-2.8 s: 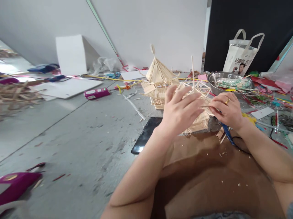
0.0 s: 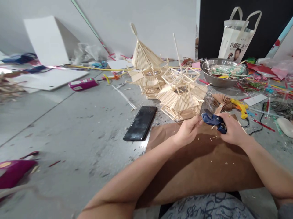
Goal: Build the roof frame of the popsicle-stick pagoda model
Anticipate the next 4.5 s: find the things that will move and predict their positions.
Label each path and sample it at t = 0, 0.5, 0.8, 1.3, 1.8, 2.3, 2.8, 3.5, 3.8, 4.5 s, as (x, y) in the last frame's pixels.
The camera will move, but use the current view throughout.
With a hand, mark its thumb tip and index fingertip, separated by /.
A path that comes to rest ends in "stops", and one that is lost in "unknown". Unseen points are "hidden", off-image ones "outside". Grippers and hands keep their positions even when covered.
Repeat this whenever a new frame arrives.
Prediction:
blue pipe cutter: (215, 121) (230, 114) (225, 107) (232, 117) (215, 124) (214, 127) (214, 127) (214, 128) (214, 128) (219, 119)
short wooden stick: (201, 121) (207, 128) (205, 129) (215, 126) (205, 124) (204, 126) (204, 126) (204, 127) (204, 126) (206, 122)
left hand: (203, 122)/(203, 126) (214, 133)/(210, 135) (211, 131)/(203, 136) (216, 137)/(211, 135) (204, 124)/(204, 127) (205, 128)/(210, 127) (203, 127)/(208, 128) (203, 128)/(206, 130) (204, 127)/(207, 129) (204, 124)/(203, 127)
right hand: (219, 131)/(214, 118) (228, 127)/(216, 117) (229, 115)/(221, 112) (220, 123)/(224, 113) (215, 131)/(212, 118) (215, 132)/(213, 123) (215, 132)/(213, 123) (214, 134)/(213, 126) (215, 134)/(214, 127) (219, 125)/(219, 118)

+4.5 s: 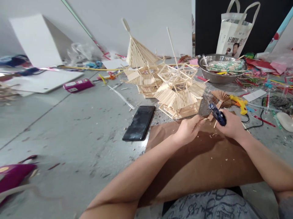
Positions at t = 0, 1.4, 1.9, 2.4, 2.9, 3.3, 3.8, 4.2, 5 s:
blue pipe cutter: (218, 116) (212, 123) (215, 116) (206, 130) stops
short wooden stick: (205, 119) (203, 122) (205, 118) (196, 98) (188, 80) (182, 82) (178, 82) stops
left hand: (203, 121)/(202, 124) (203, 124)/(205, 124) (200, 119)/(202, 119) (182, 81)/(183, 84) (185, 82)/(183, 86) (183, 83)/(181, 82) (180, 84)/(178, 83) stops
right hand: (218, 122)/(218, 115) (214, 130)/(212, 121) (216, 124)/(217, 117) (204, 137)/(206, 123) (188, 81)/(190, 78) (186, 81)/(188, 82) (189, 81)/(190, 81) (187, 82)/(186, 77) (185, 81)/(187, 81)

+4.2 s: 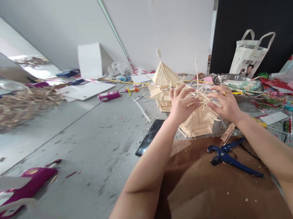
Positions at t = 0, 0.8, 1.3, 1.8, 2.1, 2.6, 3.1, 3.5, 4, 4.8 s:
blue pipe cutter: (224, 155) (224, 155) (224, 155) (224, 155) (224, 155) (224, 155) (224, 155) (224, 155) (228, 155) (245, 127)
short wooden stick: (199, 103) (198, 102) (198, 102) (198, 103) (198, 103) (199, 102) (199, 102) (217, 120) (229, 137) (220, 139)
left hand: (200, 103)/(198, 103) (200, 103)/(199, 103) (200, 103)/(198, 102) (200, 103)/(199, 102) (199, 103)/(198, 103) (199, 103)/(198, 104) (199, 102)/(198, 104) (229, 126)/(229, 122) (236, 142)/(230, 137) (221, 141)/(220, 145)
right hand: (208, 104)/(207, 98) (206, 103)/(207, 102) (206, 103)/(207, 102) (206, 102)/(207, 101) (207, 103)/(207, 101) (207, 102)/(207, 102) (207, 102)/(207, 102) (222, 126)/(221, 123) (230, 149)/(230, 146) (251, 147)/(257, 152)

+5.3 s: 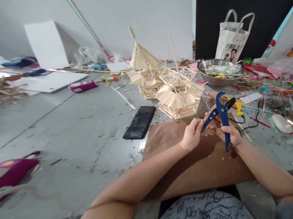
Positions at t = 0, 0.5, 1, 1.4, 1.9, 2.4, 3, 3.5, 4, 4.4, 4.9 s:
blue pipe cutter: (222, 113) (219, 118) (211, 125) (211, 125) (211, 125) (211, 126) (211, 126) (212, 125) stops
short wooden stick: (202, 120) (201, 120) (199, 123) (199, 124) (199, 124) (200, 124) (199, 125) (200, 122) (199, 122) (199, 122) (196, 114)
left hand: (202, 121)/(203, 126) (201, 122)/(203, 122) (201, 126)/(205, 126) (201, 126)/(205, 125) (201, 126)/(206, 126) (203, 127)/(205, 129) (202, 127)/(204, 129) (202, 124)/(205, 127) (201, 124)/(204, 126) (201, 124)/(204, 126) (197, 114)/(195, 117)
right hand: (220, 127)/(211, 120) (216, 127)/(219, 115) (213, 133)/(211, 119) (212, 134)/(211, 121) (212, 133)/(211, 121) (212, 134)/(212, 122) (211, 134)/(212, 123) (212, 133)/(212, 125) (213, 133)/(212, 121) (213, 133)/(213, 126) (213, 129)/(213, 118)

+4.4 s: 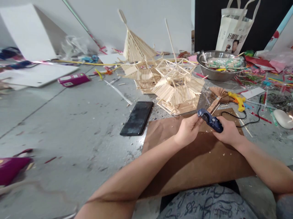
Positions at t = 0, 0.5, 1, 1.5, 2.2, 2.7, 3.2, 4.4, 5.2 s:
short wooden stick: (200, 118) (196, 110) (196, 104) (179, 76) (176, 76) (175, 76) (175, 76) (176, 76) (177, 76)
left hand: (202, 120)/(205, 122) (198, 110)/(196, 113) (190, 98)/(186, 103) (173, 81)/(168, 73) (175, 79)/(172, 77) stops
right hand: (214, 129)/(213, 122) (214, 125)/(214, 114) (201, 110)/(201, 105) (190, 74)/(189, 76) (182, 74)/(183, 76) (181, 75)/(182, 76) (181, 76)/(182, 76) (182, 76)/(185, 76) (182, 77)/(185, 76)

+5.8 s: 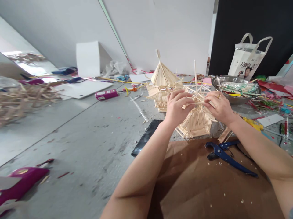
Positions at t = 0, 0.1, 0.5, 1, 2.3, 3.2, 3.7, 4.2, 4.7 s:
short wooden stick: (197, 103) (197, 103) (198, 102) (199, 103) (202, 103) (213, 107) (219, 116) (216, 116) (216, 116)
yellow hot glue gun: (255, 124) (255, 124) (255, 124) (255, 124) (255, 124) (254, 126) (268, 106) (261, 114) (261, 120)
left hand: (195, 104)/(193, 104) (195, 104)/(193, 104) (195, 103)/(194, 104) (195, 104)/(194, 105) (195, 104)/(195, 104) (209, 115)/(208, 117) (218, 125)/(216, 128) (214, 124)/(214, 128) (213, 123)/(214, 126)
right hand: (203, 104)/(204, 104) (204, 104)/(204, 104) (204, 104)/(205, 103) (206, 103)/(206, 103) (211, 105)/(211, 101) (251, 130)/(258, 132) (267, 110)/(262, 114) (252, 126)/(248, 123) (256, 129)/(251, 129)

